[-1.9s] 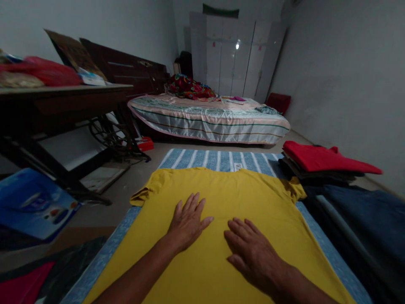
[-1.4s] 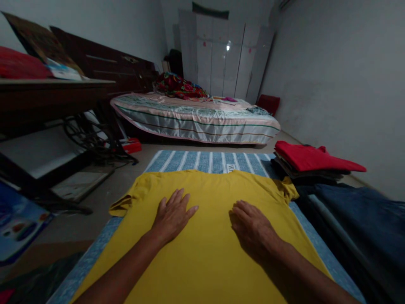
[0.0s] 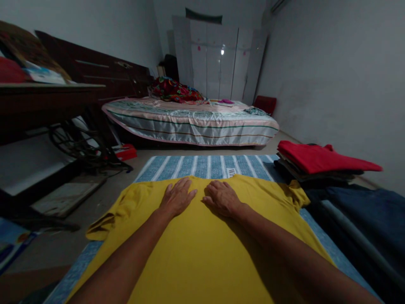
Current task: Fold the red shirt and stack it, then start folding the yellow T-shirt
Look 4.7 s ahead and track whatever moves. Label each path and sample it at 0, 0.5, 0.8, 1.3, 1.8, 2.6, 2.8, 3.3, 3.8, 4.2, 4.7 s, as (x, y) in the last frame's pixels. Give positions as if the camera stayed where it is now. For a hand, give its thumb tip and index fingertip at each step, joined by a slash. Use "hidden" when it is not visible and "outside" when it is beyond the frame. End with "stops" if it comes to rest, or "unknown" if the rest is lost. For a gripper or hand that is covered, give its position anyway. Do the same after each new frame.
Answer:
left hand: (194, 191)/(192, 183) (194, 190)/(188, 181) (194, 189)/(188, 180) (194, 189)/(189, 180) (195, 189)/(188, 178) (179, 183)/(179, 184) (173, 195)/(169, 189) (204, 193)/(199, 186) (183, 194)/(179, 185) (176, 192)/(174, 186) (172, 191)/(169, 184)
right hand: (204, 200)/(208, 197) (236, 187)/(238, 186) (245, 189)/(247, 189) (245, 187)/(247, 187) (231, 185)/(232, 183) (248, 200)/(248, 195) (249, 204)/(249, 201) (241, 205)/(241, 196) (204, 204)/(206, 199) (177, 202)/(181, 197) (193, 204)/(199, 193)

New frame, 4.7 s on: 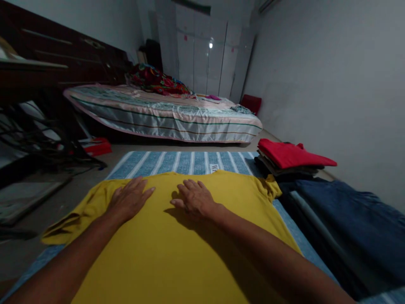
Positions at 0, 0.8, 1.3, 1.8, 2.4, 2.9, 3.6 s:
left hand: (151, 189)/(148, 183) (147, 251)/(144, 228) outside/(120, 279) outside unknown
right hand: (172, 202)/(180, 190) (255, 242)/(252, 229) (310, 285)/(303, 266) outside unknown

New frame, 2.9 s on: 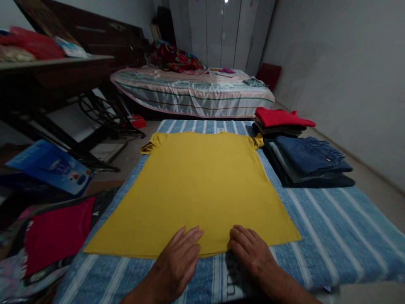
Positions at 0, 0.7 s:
left hand: (189, 257)/(201, 253) (170, 255)/(183, 258)

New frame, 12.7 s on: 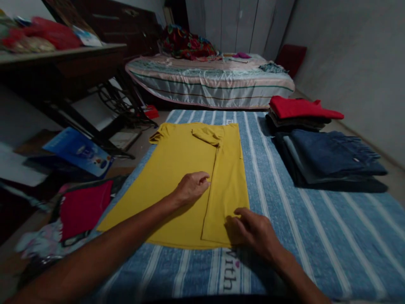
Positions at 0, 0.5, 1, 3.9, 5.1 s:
yellow T-shirt: (193, 177) (190, 181) (189, 181) (194, 161) hidden
left hand: (207, 184)/(209, 182) (214, 210)/(211, 208) (221, 209)/(218, 208) (211, 142)/(215, 144) unknown
right hand: (237, 221)/(234, 218) (248, 245)/(243, 235) (246, 238)/(239, 224) (216, 149)/(219, 148) (213, 150)/(219, 148)

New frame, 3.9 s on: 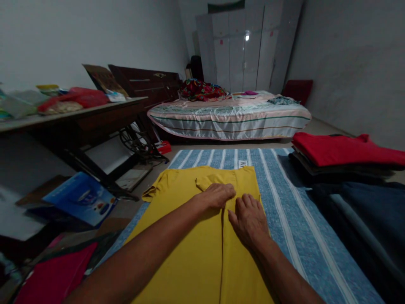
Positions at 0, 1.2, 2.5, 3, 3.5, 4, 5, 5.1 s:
right hand: (232, 211)/(237, 207) (228, 213)/(237, 208) (228, 213)/(229, 199) (223, 222)/(222, 224) (225, 219)/(221, 221) stops

